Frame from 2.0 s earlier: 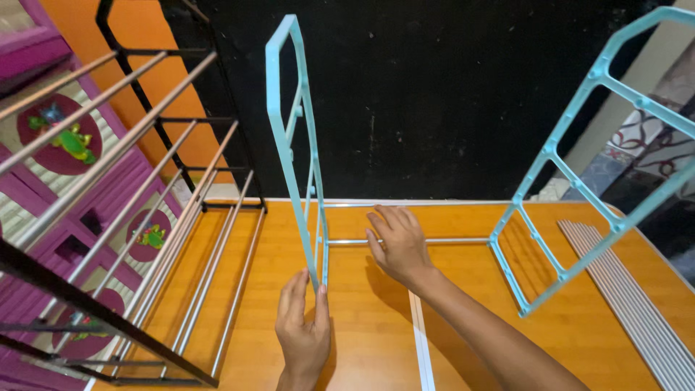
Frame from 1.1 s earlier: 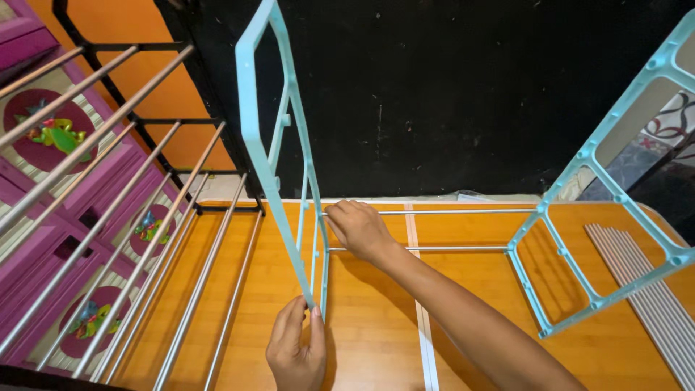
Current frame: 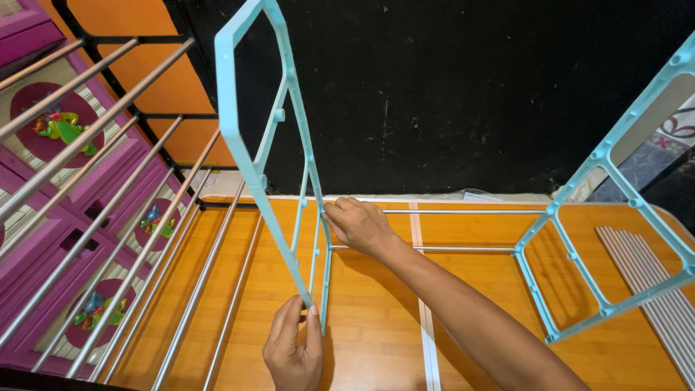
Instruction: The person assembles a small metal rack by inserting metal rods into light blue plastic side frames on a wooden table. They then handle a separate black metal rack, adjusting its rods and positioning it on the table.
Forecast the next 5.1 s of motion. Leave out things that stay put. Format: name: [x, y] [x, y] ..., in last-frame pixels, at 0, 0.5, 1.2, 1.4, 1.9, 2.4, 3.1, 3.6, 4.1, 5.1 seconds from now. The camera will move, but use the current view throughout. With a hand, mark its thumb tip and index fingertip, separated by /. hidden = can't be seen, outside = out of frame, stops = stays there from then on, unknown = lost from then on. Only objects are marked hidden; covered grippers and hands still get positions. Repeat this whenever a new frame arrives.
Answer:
light blue plastic side frame: [293, 195] [290, 195] [302, 192] [301, 192] [316, 191] stops
light blue plastic side frame: [634, 204] [634, 204] [634, 204] [634, 204] [634, 204] [634, 204] [634, 204] [634, 204] [631, 186] [633, 190]
left hand: [313, 307]/[306, 292] [312, 308]/[303, 291] [318, 305]/[309, 290] [322, 306]/[309, 289] [341, 328]/[316, 311] [443, 300]/[437, 269] [513, 268]/[517, 238] [503, 216]/[513, 199] [503, 209]/[509, 196] [507, 207]/[493, 208]
right hand: [325, 219]/[327, 214] [326, 219]/[335, 216] [331, 220]/[335, 215] [333, 224]/[336, 211] [414, 233]/[424, 210] [511, 274]/[531, 248] [640, 307]/[668, 291] [629, 227]/[640, 222] [546, 207]/[547, 187] [542, 206]/[540, 195]

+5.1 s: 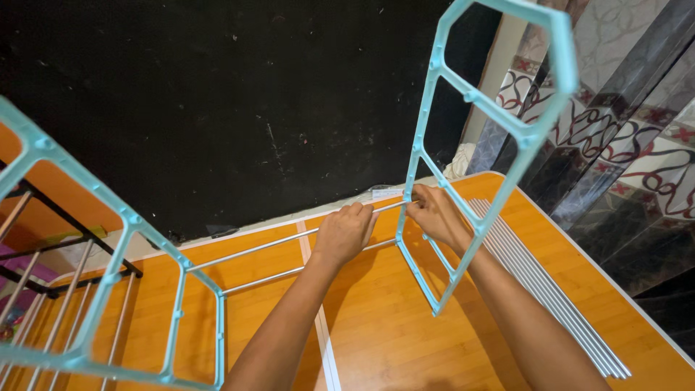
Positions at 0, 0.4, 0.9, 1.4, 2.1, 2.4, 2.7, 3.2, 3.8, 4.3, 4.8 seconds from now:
silver metal rod: [301, 235] [304, 240] [301, 245] [308, 250] [307, 258] [313, 250] [317, 247] [312, 269] [290, 324] [390, 343] [506, 353]
left hand: [376, 215]/[365, 218] [374, 218]/[366, 218] [373, 223]/[369, 215] [378, 237]/[380, 219] [380, 242]/[379, 230] [345, 247]/[351, 227] [289, 264]/[288, 246] [286, 294]/[287, 280] [257, 354]/[252, 337] [335, 359]/[332, 344] [422, 360]/[432, 335]
right hand: [406, 206]/[404, 196] [406, 208]/[402, 192] [436, 216]/[439, 200] [511, 279]/[505, 281] [391, 234]/[387, 225] [402, 225]/[399, 220] [409, 224]/[402, 215] [395, 234]/[393, 220] [394, 282]/[391, 270] [501, 328]/[505, 319] [614, 364]/[619, 352]

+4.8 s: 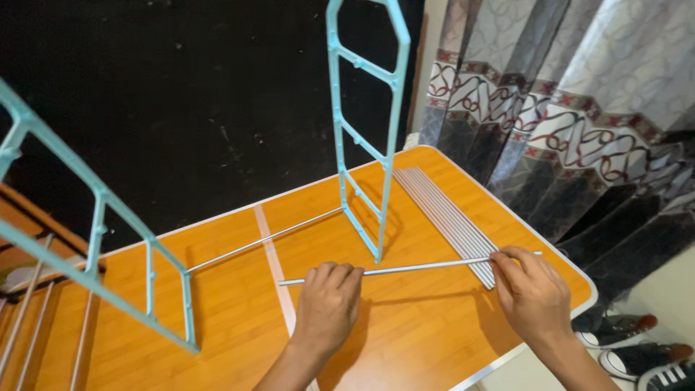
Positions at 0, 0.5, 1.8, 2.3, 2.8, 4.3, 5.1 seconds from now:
silver metal rod: [410, 268] [508, 273] [433, 236] [429, 233] [430, 231] hidden hidden
left hand: [355, 292]/[360, 270] [444, 279]/[449, 270] [415, 223]/[416, 222] [411, 221]/[412, 215] [412, 220]/[414, 214] [251, 334]/[236, 316] [182, 338]/[159, 322]
right hand: [493, 268]/[495, 257] [589, 290]/[591, 278] [467, 286]/[471, 292] [464, 285]/[464, 283] [463, 281]/[464, 283] [375, 271]/[382, 245] [381, 227]/[383, 211]

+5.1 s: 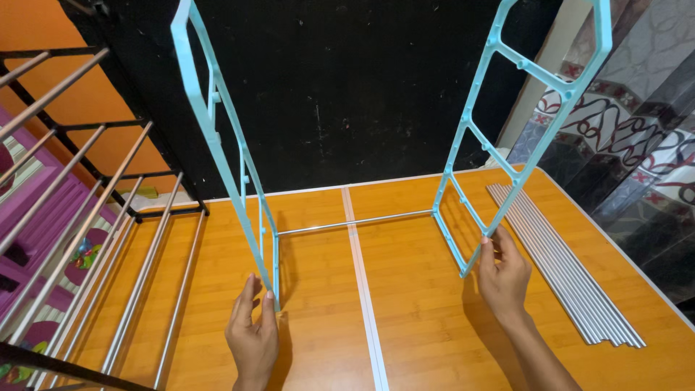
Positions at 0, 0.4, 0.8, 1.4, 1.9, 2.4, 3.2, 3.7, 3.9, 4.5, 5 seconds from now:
light blue plastic side frame: [240, 179] [237, 177] [234, 165] [245, 206] [262, 218] [268, 226] stops
light blue plastic side frame: [491, 150] [486, 147] [482, 139] [477, 178] [465, 196] [462, 203] [458, 209] stops
silver metal rod: [355, 223] [355, 223] [356, 237] [374, 302] [378, 320] stops
left hand: [268, 296]/[252, 275] [268, 290]/[258, 270] [258, 284]/[251, 263] [235, 281]/[231, 261] [245, 258]/[245, 245] [253, 249]/[257, 241] [237, 293]/[239, 280] [275, 348]/[266, 332] stops
right hand: [484, 240]/[490, 223] [482, 233]/[485, 219] [490, 225]/[494, 207] [512, 206]/[505, 195] [489, 200]/[488, 197] [485, 201]/[483, 205] [514, 218]/[521, 206] [360, 319]/[360, 306] [319, 337]/[317, 324] [283, 346]/[280, 339] [280, 345]/[280, 341]

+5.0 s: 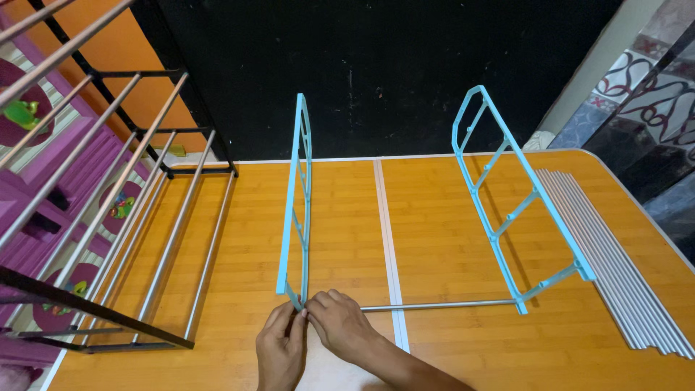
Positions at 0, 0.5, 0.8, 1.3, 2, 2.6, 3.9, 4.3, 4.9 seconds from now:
light blue plastic side frame: [298, 198] [298, 199] [299, 197] [299, 197] [298, 198] [297, 200] [297, 201] [298, 203] [304, 210]
light blue plastic side frame: [507, 190] [507, 190] [507, 190] [507, 190] [507, 190] [520, 195] stops
left hand: [303, 314]/[300, 302] [303, 313]/[299, 303] [301, 313]/[298, 302] [299, 312]/[295, 302] [297, 312]/[293, 301] [293, 311]/[288, 305] [294, 311]/[290, 303] [298, 316]/[293, 307] [308, 332]/[295, 311]
right hand: [308, 315]/[308, 311] [310, 316]/[310, 313] [307, 317]/[311, 315] [306, 317]/[309, 315] [303, 318]/[310, 317] [310, 314]/[315, 311] [317, 314]/[317, 298] [324, 278]/[328, 269] [313, 257]/[308, 260]

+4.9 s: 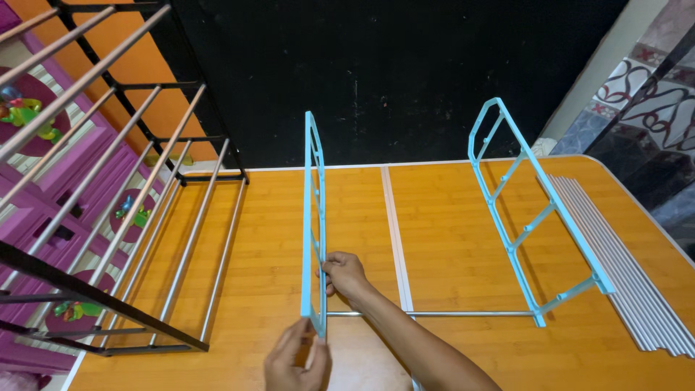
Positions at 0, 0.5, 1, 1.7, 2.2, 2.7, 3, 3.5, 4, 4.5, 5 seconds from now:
light blue plastic side frame: [315, 217] [310, 220] [300, 234] [290, 254] [281, 260] stops
left hand: [320, 337]/[307, 316] [301, 223]/[288, 204] [257, 238]/[260, 221] [246, 271]/[244, 266] [240, 276]/[242, 278] [253, 265]/[253, 264] [259, 253]/[257, 250] [285, 253]/[275, 236] [380, 302]/[371, 280] [456, 315]/[450, 293] [504, 318]/[499, 309]
right hand: [323, 263]/[318, 266] [328, 264]/[326, 265] [331, 272]/[331, 272] [327, 280]/[334, 275] [316, 284]/[327, 284] [321, 259]/[333, 263] [320, 251]/[327, 252] [332, 251]/[342, 230] [448, 291]/[459, 265] [527, 315]/[543, 296] [551, 314]/[565, 304]

